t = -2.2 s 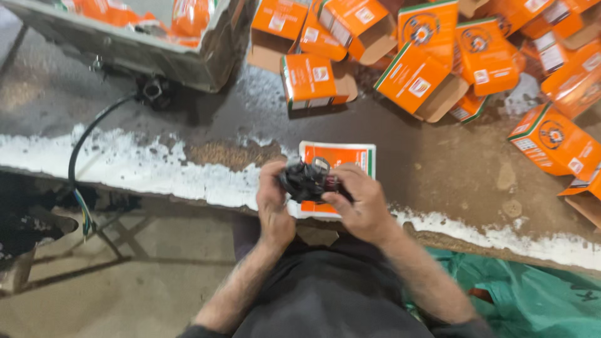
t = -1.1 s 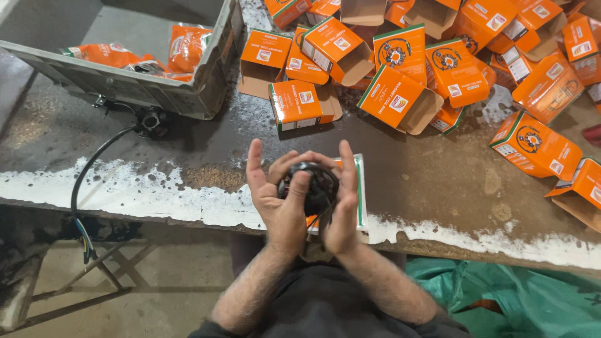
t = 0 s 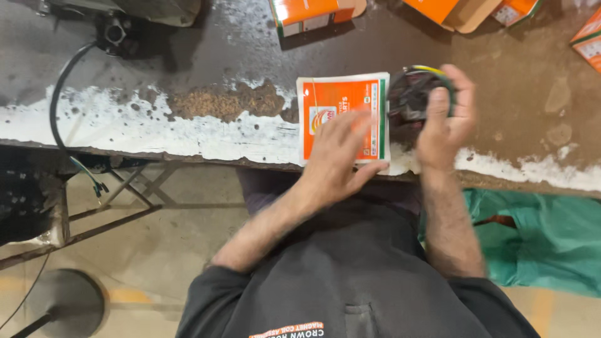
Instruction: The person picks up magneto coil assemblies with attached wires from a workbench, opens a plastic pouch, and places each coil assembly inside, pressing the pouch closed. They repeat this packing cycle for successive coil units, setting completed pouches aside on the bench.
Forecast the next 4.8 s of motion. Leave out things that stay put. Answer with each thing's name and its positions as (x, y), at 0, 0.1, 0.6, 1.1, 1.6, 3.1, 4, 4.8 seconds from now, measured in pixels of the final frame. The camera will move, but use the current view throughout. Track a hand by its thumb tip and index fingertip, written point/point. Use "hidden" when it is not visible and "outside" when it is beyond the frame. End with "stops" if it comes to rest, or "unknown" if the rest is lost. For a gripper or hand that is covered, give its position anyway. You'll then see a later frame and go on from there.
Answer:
black magneto coil with wires: (418, 97) (433, 107) (403, 126) (405, 126) (415, 129) hidden (441, 129) (377, 141)
orange plastic spare parts pouch: (342, 115) (344, 117) (331, 108) (296, 105) (325, 112) (321, 140) (396, 112) (346, 165)
left hand: (384, 165)/(369, 114) (372, 181)/(373, 140) (341, 147)/(331, 138) (302, 122)/(309, 131) (363, 133)/(352, 139) (357, 91)/(359, 87) (360, 197)/(366, 175) (355, 133)/(354, 135)
right hand: (441, 91)/(447, 72) (447, 95)/(456, 78) (419, 121)/(424, 105) (422, 121)/(428, 105) (439, 123)/(439, 105) (339, 107)/(367, 31) (416, 140)/(451, 98) (381, 160)/(375, 158)

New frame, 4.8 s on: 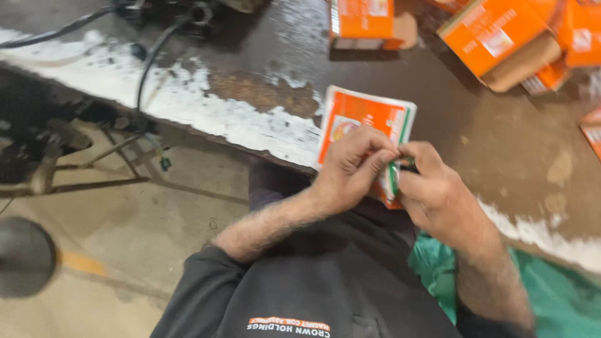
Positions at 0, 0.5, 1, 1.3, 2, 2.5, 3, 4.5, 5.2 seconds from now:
orange plastic spare parts pouch: (387, 180) (373, 168) hidden hidden hidden hidden hidden hidden hidden
black magneto coil with wires: (200, 15) (200, 15) (200, 15) (200, 15) (270, 90) (281, 89) (267, 110) (258, 91) (326, 146)
left hand: (388, 154)/(386, 155) (380, 114)/(385, 115) outside (187, 55)/(155, 32) (278, 169)/(268, 143) (275, 154)/(271, 132) (274, 118)/(272, 95) (241, 108)/(238, 88) (305, 143)/(312, 117)
right hand: (403, 186)/(400, 182) (426, 155)/(430, 157) (439, 174)/(444, 170) (441, 176)/(447, 168) (289, 82)/(270, 58) (241, 63)/(233, 46) (284, 100)/(293, 76) (313, 201)/(312, 165) (328, 183)/(346, 134)

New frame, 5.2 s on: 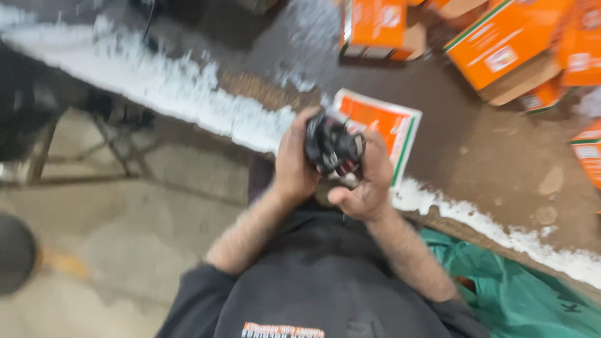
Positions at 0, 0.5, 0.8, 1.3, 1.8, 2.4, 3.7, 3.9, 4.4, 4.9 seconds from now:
black magneto coil with wires: (333, 148) (346, 158) (354, 163) (360, 133) (380, 142) (450, 146) (435, 166) (413, 154) (406, 165) (424, 167)
orange plastic spare parts pouch: (383, 130) (383, 130) (383, 130) (383, 130) (383, 130) (366, 138) (350, 133) (357, 132) stops
left hand: (314, 143)/(320, 119) (361, 182)/(373, 122) (360, 176)/(359, 112) (368, 129)/(318, 66) (385, 127)/(393, 86) (398, 198)/(407, 151) (379, 154)/(376, 154) (387, 155)/(375, 155) (384, 155)/(376, 153) (380, 147)/(370, 145)
right hand: (337, 184)/(355, 137) (354, 184)/(358, 164) (367, 164)/(378, 116) (391, 156)/(410, 96) (396, 153)/(427, 100) (469, 139)/(473, 129) (454, 159)/(458, 146) (432, 149)/(437, 136) (405, 150)/(418, 104) (425, 157)/(442, 115)

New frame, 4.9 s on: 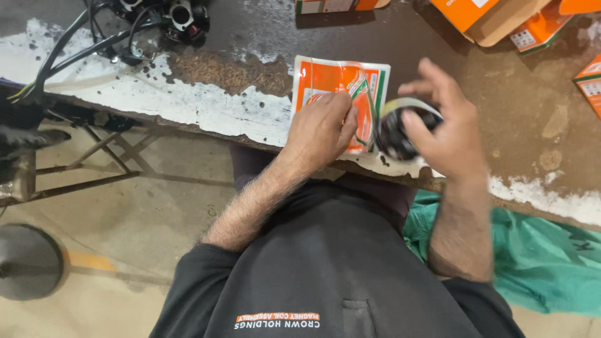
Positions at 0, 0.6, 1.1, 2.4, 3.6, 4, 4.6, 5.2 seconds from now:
black magneto coil with wires: (407, 130) (395, 127) (373, 116) (444, 123) hidden hidden hidden hidden
orange plastic spare parts pouch: (336, 99) (338, 98) (338, 108) (403, 104) hidden hidden hidden hidden
black magneto coil with wires: (183, 19) (183, 19) (183, 19) (183, 19) (183, 19) (183, 19) (232, 63) (232, 67)
left hand: (356, 114)/(346, 114) (354, 115)/(343, 116) (363, 101)/(359, 92) (355, 180)/(362, 156) unknown
right hand: (405, 118)/(418, 68) (398, 112)/(416, 65) (367, 98)/(406, 32) (409, 136)/(459, 95) (435, 144)/(449, 128) (435, 144)/(447, 130) (298, 127)/(301, 88) (245, 81)/(238, 57)

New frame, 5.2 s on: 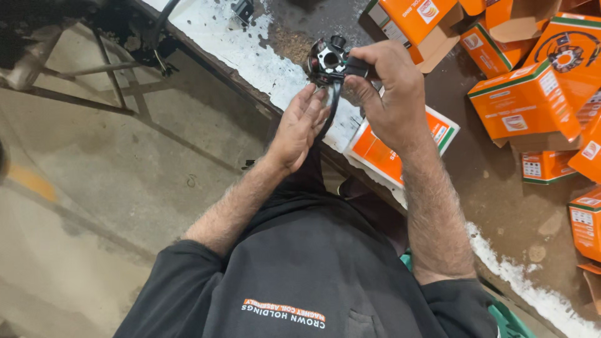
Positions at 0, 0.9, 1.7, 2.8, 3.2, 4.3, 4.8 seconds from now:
black magneto coil with wires: (331, 60) (358, 115) (366, 116) (376, 168) (366, 143) (397, 148) (412, 145)
left hand: (315, 103)/(314, 86) (350, 132)/(351, 100) (351, 134)/(355, 95) (374, 145)/(378, 146) (339, 113)/(358, 114) (415, 155)/(426, 77) (423, 130)/(434, 78)
right hand: (347, 78)/(357, 55) (377, 134)/(382, 134) (369, 131)/(374, 136) (410, 150)/(417, 142) (362, 171)/(390, 137) (452, 151)/(446, 100) (421, 171)/(472, 121)

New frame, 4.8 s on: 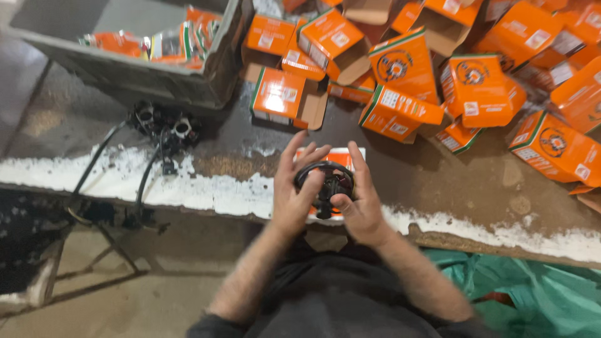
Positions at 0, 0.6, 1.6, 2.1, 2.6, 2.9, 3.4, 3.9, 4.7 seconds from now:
black magneto coil with wires: (325, 187) (337, 178) (391, 189) (408, 190) (411, 190) (404, 195) (380, 180) (372, 186) (350, 167)
orange plastic spare parts pouch: (333, 164) (333, 164) (309, 184) (326, 180) (325, 177) (325, 177) (327, 178) (328, 175) (326, 189)
left hand: (320, 174)/(307, 137) (306, 171)/(296, 146) (292, 190)/(296, 189) (340, 188)/(339, 196) (340, 185)/(341, 187) (330, 176)/(338, 185) (355, 190)/(346, 191) (354, 184)/(348, 179) (342, 147)/(342, 148)
right hand: (334, 205)/(355, 147) (332, 206)/(366, 156) (382, 197)/(404, 177) (405, 189)/(427, 174) (406, 194)/(434, 171) (403, 199)/(426, 179) (381, 186)/(400, 165) (362, 185)/(373, 139) (341, 181)/(358, 130)

